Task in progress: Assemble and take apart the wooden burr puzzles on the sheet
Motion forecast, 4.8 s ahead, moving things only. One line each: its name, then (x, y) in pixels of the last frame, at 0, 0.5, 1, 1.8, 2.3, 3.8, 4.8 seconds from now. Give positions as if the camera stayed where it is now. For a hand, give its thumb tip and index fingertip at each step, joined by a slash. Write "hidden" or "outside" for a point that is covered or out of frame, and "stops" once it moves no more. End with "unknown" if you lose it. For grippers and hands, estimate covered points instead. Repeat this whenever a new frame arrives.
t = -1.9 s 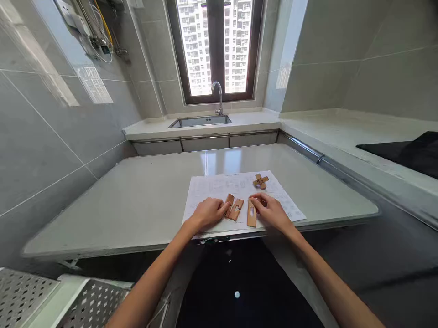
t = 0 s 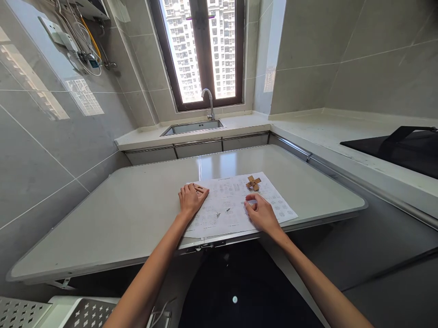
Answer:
dark wooden C-notched puzzle plank: (198, 192) (193, 192) (189, 191) stops
light wooden notched puzzle bar: (253, 183) (253, 183) (253, 183) (239, 181) (216, 174) stops
light wooden notched puzzle bar: (255, 183) (255, 183) (255, 183) (232, 178) (218, 175) stops
light wooden notched puzzle bar: (253, 180) (253, 180) (253, 180) (239, 177) (217, 170) stops
left hand: (207, 190)/(197, 185) (188, 184)/(184, 181) unknown
right hand: (246, 202)/(246, 200) (247, 203)/(245, 202) (246, 202)/(245, 201) (241, 179)/(242, 183) (221, 173)/(222, 175) (224, 182)/(221, 180) (221, 186)/(219, 173)

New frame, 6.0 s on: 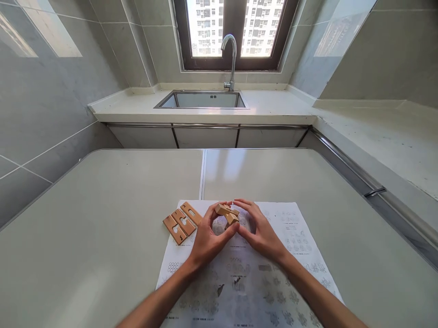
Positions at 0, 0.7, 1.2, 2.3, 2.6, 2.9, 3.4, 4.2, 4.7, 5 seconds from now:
light wooden notched puzzle bar: (224, 211) (223, 219) (219, 220) (221, 230) (221, 227) (214, 220) (199, 209) (192, 207) stops
light wooden notched puzzle bar: (231, 218) (233, 220) (232, 220) (226, 227) (226, 225) (219, 217) (203, 206) (197, 203) stops
light wooden notched puzzle bar: (233, 212) (239, 204) (241, 205) (229, 212) (226, 214) (224, 213) (207, 202) (203, 198) stops
left hand: (237, 223)/(230, 204) (226, 231)/(230, 206) (220, 232)/(226, 210) (231, 237)/(240, 217) (230, 230)/(235, 220) (223, 221)/(227, 211) (208, 207)/(208, 200) (179, 192)/(178, 188) (169, 198)/(171, 197) (164, 200)/(171, 198)
right hand: (235, 224)/(231, 204) (247, 208)/(241, 211) (247, 211)/(254, 217) (234, 226)/(236, 228) (234, 223)/(234, 226) (234, 223)/(233, 222) (234, 223)/(232, 224) (235, 224)/(233, 226) stops

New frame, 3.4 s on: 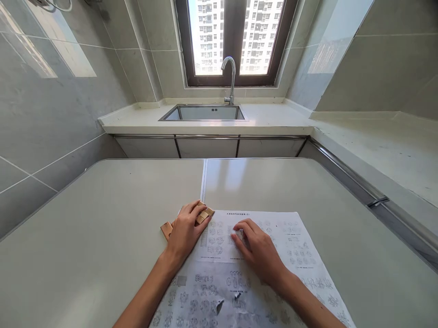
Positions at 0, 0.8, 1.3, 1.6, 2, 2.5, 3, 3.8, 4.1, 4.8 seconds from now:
dark wooden notched puzzle plank: (167, 231) (167, 231) (167, 231) (167, 231) (167, 231) (167, 231) (167, 231) (167, 231) (167, 231) (179, 245)
dark wooden C-notched puzzle plank: (174, 223) (174, 223) (174, 223) (174, 223) (174, 223) (174, 223) (174, 223) (174, 223) (174, 223) (185, 233)
left hand: (209, 216)/(209, 209) (181, 201)/(180, 196) (171, 207)/(173, 206) (166, 208)/(173, 207) (164, 210)/(173, 208) (164, 218)/(176, 210) (165, 218)/(177, 211) (165, 216)/(176, 213) (169, 214)/(177, 213) (195, 239)/(185, 214)

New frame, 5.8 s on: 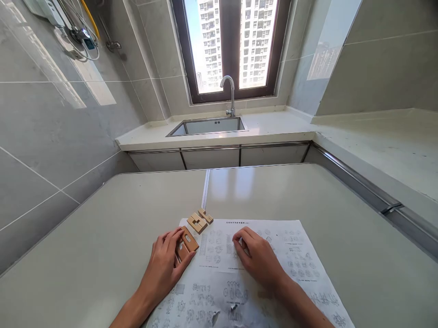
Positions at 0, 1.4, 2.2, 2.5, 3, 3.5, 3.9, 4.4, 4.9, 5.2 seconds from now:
dark wooden notched puzzle plank: (177, 261) (226, 253) (214, 237) (214, 237) (212, 238) (212, 237) (211, 232) (223, 236) stops
dark wooden C-notched puzzle plank: (182, 250) (236, 248) (223, 234) stops
dark wooden slotted puzzle plank: (190, 240) (243, 243) (242, 238) (245, 236) (244, 236) (244, 235) (245, 235) (243, 229) (241, 230) (240, 232)
left hand: (191, 252)/(186, 231) (245, 265)/(246, 227) (212, 247)/(217, 232) (213, 240)/(207, 239) (213, 240)/(205, 243) (213, 242)/(203, 246) (211, 236)/(204, 247) (217, 235)/(218, 247) (216, 236)/(220, 244) (218, 236)/(222, 244)
right hand: (237, 241)/(234, 246) (245, 231)/(242, 232) (241, 237)/(242, 227) (244, 235)/(245, 227) (242, 234)/(244, 227) (242, 234)/(243, 229) (242, 235)/(242, 231) (241, 227)/(238, 230) (237, 234)/(228, 224) (237, 242)/(230, 216)

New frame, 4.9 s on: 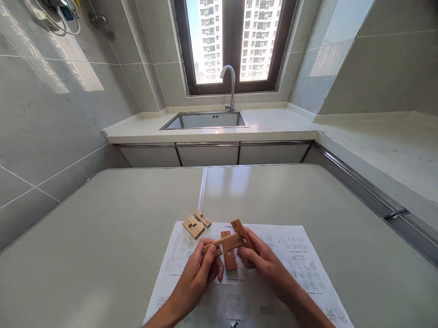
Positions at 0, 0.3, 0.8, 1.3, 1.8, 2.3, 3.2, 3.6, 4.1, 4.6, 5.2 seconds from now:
dark wooden notched puzzle plank: (224, 244) (224, 245) (224, 245) (222, 246) (221, 248) (221, 249) (226, 250) (225, 251) (220, 251) (212, 237) (209, 234)
dark wooden slotted puzzle plank: (242, 238) (241, 239) (240, 240) (238, 242) (236, 245) (233, 246) (233, 248) (232, 249) (228, 251) (211, 233) (209, 231)
left hand: (216, 246)/(219, 254) (218, 246)/(221, 254) (219, 248)/(223, 255) (221, 250)/(224, 257) (223, 253)/(226, 264) (223, 256)/(229, 266) (225, 258)/(229, 264) (227, 258)/(227, 268) (222, 251)/(222, 265) (207, 236)/(208, 253) (202, 233)/(206, 252)
right hand: (240, 244)/(228, 231) (239, 252)/(231, 222) (237, 255)/(235, 220) (233, 259)/(233, 224) (231, 262)/(230, 227) (232, 260)/(230, 227) (231, 259)/(224, 230) (232, 260)/(225, 230) (227, 265)/(223, 232) (224, 274)/(226, 230) (232, 258)/(233, 228)

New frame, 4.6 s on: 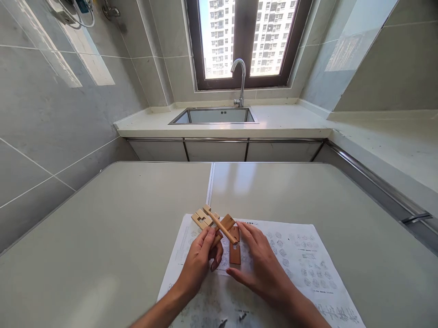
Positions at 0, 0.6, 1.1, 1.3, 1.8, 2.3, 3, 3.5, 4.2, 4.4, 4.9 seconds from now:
dark wooden notched puzzle plank: (222, 229) (219, 226) (219, 227) (218, 227) (218, 229) (225, 235) (226, 240) (231, 246) stops
dark wooden C-notched puzzle plank: (235, 247) (242, 239) (249, 228) (251, 224) (255, 225) (246, 238) (237, 236) (235, 237) (236, 239) stops
dark wooden slotted puzzle plank: (220, 225) (219, 224) (219, 224) (218, 223) (220, 224) (225, 229) (221, 229) (221, 234) stops
left hand: (217, 228)/(218, 245) (212, 224)/(215, 243) (212, 225)/(216, 243) (213, 224)/(217, 239) (216, 228)/(225, 234) (222, 233)/(228, 244) (224, 235)/(228, 249) (231, 248)/(233, 265) (231, 251)/(231, 269) (232, 252)/(230, 269) (233, 256)/(232, 272)
right hand: (233, 266)/(236, 223) (241, 251)/(242, 222) (245, 240)/(248, 223) (249, 236)/(251, 220) (254, 234)/(248, 221) (251, 239)/(241, 228) (245, 237)/(240, 236) (244, 239)/(242, 243) (244, 240)/(242, 247) (245, 240)/(243, 244) (246, 243)/(244, 248)

